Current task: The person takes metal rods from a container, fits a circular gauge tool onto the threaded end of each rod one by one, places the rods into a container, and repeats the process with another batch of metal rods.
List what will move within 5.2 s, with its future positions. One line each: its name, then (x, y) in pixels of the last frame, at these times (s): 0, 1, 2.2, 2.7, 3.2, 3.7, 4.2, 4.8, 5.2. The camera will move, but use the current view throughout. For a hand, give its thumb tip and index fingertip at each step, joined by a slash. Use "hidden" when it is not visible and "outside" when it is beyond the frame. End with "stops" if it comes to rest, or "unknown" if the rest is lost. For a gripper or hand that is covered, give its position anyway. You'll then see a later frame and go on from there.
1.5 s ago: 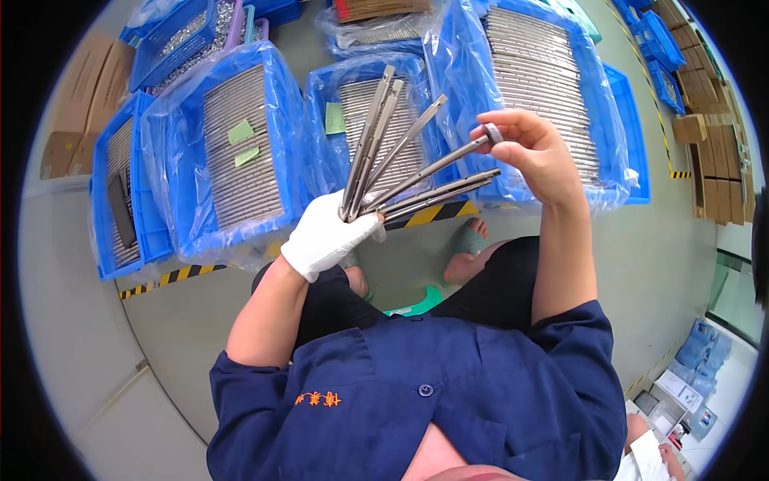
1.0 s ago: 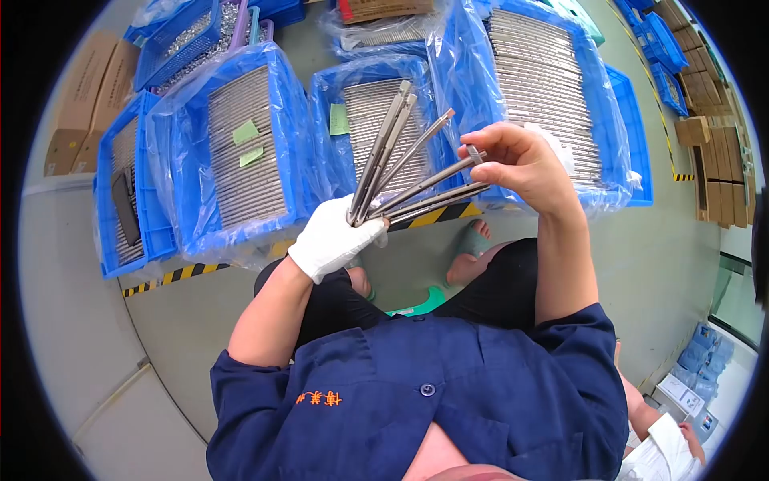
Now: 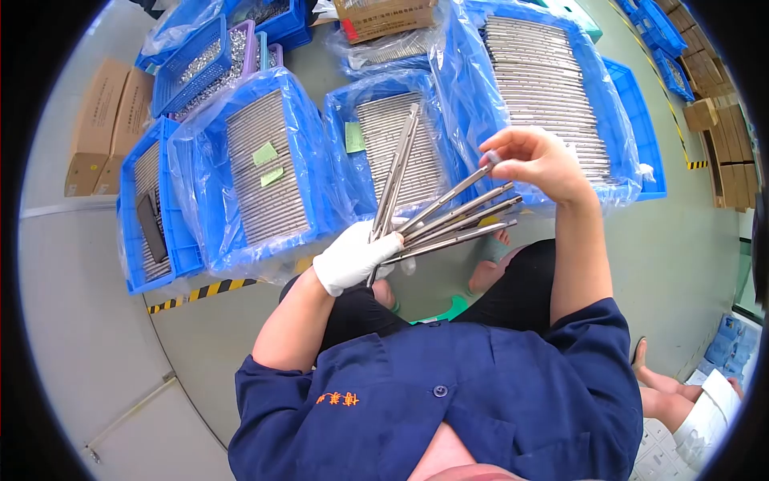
round metal ring gauge: (491, 159) (484, 158) (495, 165) (483, 169) (473, 173) (463, 176) (471, 154) (482, 121) (468, 133)
bunch of metal rods: (415, 216) (447, 258) (454, 255) (395, 229) (474, 173) (416, 156) (375, 160) (388, 163) (383, 163)
left hand: (404, 241)/(411, 237) (429, 289)/(440, 286) (438, 289)/(447, 286) (414, 251)/(416, 255) (368, 181)/(405, 171) (425, 215)/(428, 219) (380, 215)/(387, 219) (394, 218)/(398, 229) (382, 220)/(382, 227)
right hand: (494, 170)/(485, 151) (492, 173)/(467, 150) (498, 184)/(483, 157) (415, 223)/(388, 202) (444, 168)/(447, 171) (468, 132)/(441, 151) (450, 171)/(431, 157) (480, 128)/(468, 103) (464, 148)/(454, 115)

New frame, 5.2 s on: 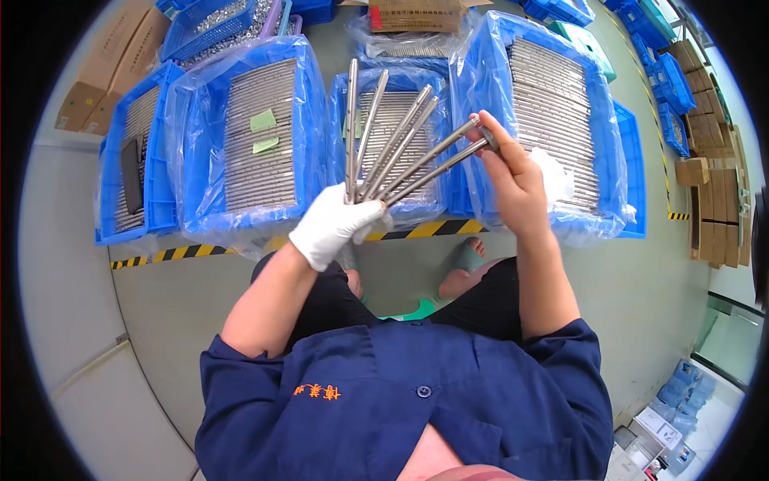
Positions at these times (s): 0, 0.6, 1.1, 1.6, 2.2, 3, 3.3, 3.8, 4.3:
round metal ring gauge: (489, 139) (510, 170) (500, 174) (493, 178) (518, 147) (512, 164) (509, 167) (533, 149) (501, 174)
bunch of metal rods: (398, 150) (408, 166) (408, 168) (406, 166) (422, 182) (434, 200) (437, 204) (445, 221) (453, 241)
left hand: (385, 206)/(382, 214) (383, 219)/(382, 224) (381, 221)/(380, 222) (377, 219)/(378, 219) (394, 224)/(396, 219) (406, 241)/(404, 238) (409, 243)/(406, 241) (412, 256)/(408, 258) (420, 275)/(419, 273)
right hand: (482, 153)/(479, 120) (507, 189)/(498, 148) (494, 193)/(490, 157) (487, 197)/(483, 160) (518, 157)/(511, 133) (513, 175)/(505, 147) (508, 184)/(497, 151) (532, 163)/(520, 139) (502, 188)/(491, 159)

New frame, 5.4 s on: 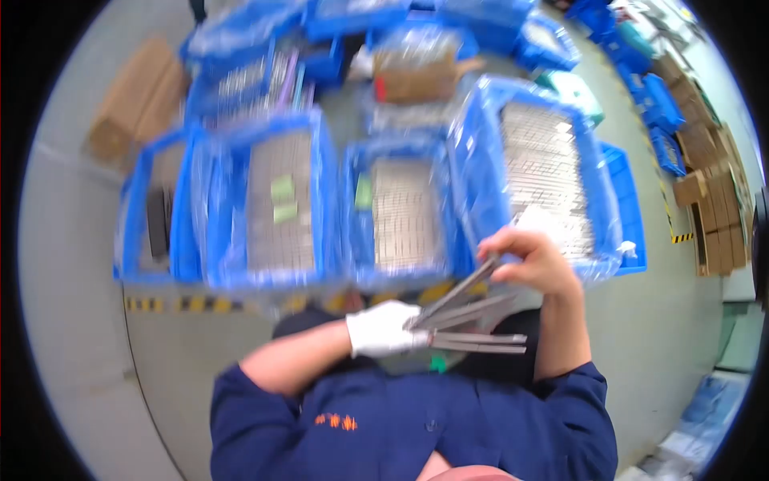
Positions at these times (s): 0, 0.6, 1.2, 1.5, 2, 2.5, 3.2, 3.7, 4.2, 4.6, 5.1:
round metal ring gauge: (496, 259) (485, 281) (613, 203) (607, 217) (575, 214) (575, 211) (570, 209) (570, 209) (569, 209) (571, 206) (639, 239)
bunch of metal rods: (463, 315) (460, 322) (433, 286) (410, 157) (400, 168) (402, 164) (401, 168) (403, 164) (404, 167) (404, 167) hidden
left hand: (432, 343)/(423, 334) (425, 350)/(424, 340) (431, 338)/(427, 325) (411, 192)/(406, 192) (380, 173)/(380, 173) (406, 177)/(400, 161) (407, 175)/(401, 162) (392, 170)/(382, 162) (406, 174)/(401, 166) (412, 183)/(409, 170) (527, 133)/(528, 112)
right hand: (492, 279)/(484, 247) (483, 301)/(474, 271) (620, 207)/(611, 184) (610, 219)/(604, 199) (570, 219)/(579, 205) (572, 213)/(579, 204) (569, 211)/(575, 203) (568, 213)/(574, 203) (565, 213)/(572, 202) (563, 211)/(573, 198) (634, 242)/(642, 231)

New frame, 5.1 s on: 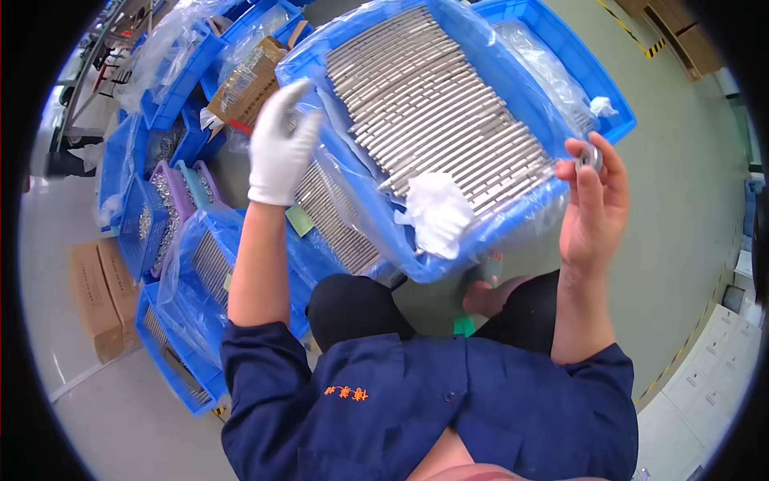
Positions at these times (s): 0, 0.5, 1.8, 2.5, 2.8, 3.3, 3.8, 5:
round metal ring gauge: (589, 158) (643, 186) (623, 177) (590, 162) (591, 165) (592, 169) (572, 166) hidden
bunch of metal rods: hidden hidden (395, 56) (395, 51) (398, 45) (390, 44) (384, 31) (374, 361)
crumpled white cloth: (436, 213) (430, 234) (415, 220) stops
left hand: (324, 116)/(311, 86) (427, 258)/(422, 248) (372, 72)/(342, 44) (386, 70)/(364, 63) (382, 75)/(368, 64) (378, 73)/(369, 67) (365, 49)/(361, 45) (271, 383)/(307, 379)
right hand: (579, 171)/(591, 136) (642, 198)/(641, 165) (625, 186)/(622, 154) (600, 169)/(589, 138) (600, 172)/(590, 142) (598, 176)/(592, 144) (577, 174)/(572, 143) (346, 339)/(349, 345)

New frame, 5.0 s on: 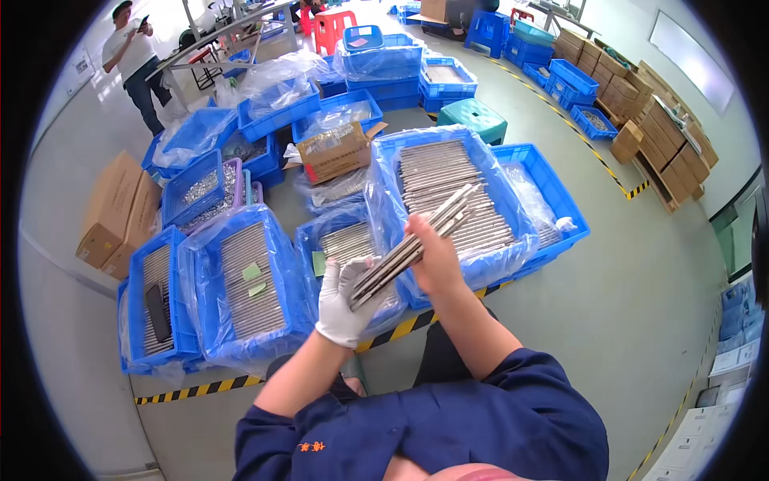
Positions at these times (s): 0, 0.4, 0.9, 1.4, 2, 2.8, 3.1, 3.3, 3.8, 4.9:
round metal ring gauge: hidden hidden (406, 224) (393, 230) (396, 220) (388, 245) (390, 254) (381, 256) (388, 245) (386, 241)
bunch of metal rods: (415, 247) (369, 282) (340, 243) (338, 253) (343, 257) (343, 266) (344, 272) (344, 270) (353, 274) (366, 291)
left hand: (333, 260)/(365, 258) (362, 329)/(386, 335) (344, 277)/(347, 283) (339, 281)/(342, 278) (346, 286)/(350, 284) (335, 301)/(339, 299) (336, 307)/(339, 306) (337, 306)/(341, 311) (339, 312)/(343, 312) (345, 307)/(356, 308)
right hand: (412, 221)/(411, 226) (345, 297)/(349, 300) (408, 235)/(391, 211) (390, 235)/(381, 220) (393, 225)/(388, 209) (390, 257)/(381, 235) (391, 266)/(383, 247) (382, 270)/(374, 250) (386, 253)/(380, 239) (388, 243)/(378, 237)

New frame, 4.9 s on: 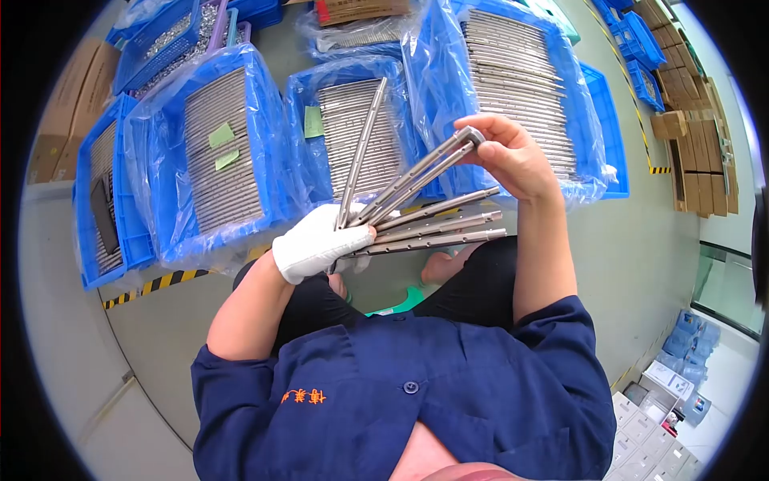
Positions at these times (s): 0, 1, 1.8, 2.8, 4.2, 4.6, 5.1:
round metal ring gauge: (475, 137) (479, 156) (461, 145) hidden hidden (470, 108) (461, 119)
bunch of metal rods: (411, 202) (413, 213) (428, 254) (355, 212) (363, 140) stops
left hand: (377, 231)/(386, 223) (384, 246)/(384, 246) (393, 281)/(400, 269) (374, 228)/(376, 231) (358, 196)/(366, 208) (354, 202)/(361, 216) (354, 207)/(357, 222)
right hand: (482, 145)/(457, 124) (479, 175)/(468, 139) (465, 160)/(445, 136) (412, 179)/(395, 158) (444, 154)/(418, 135) (479, 116)/(459, 88) (457, 135)/(450, 96)

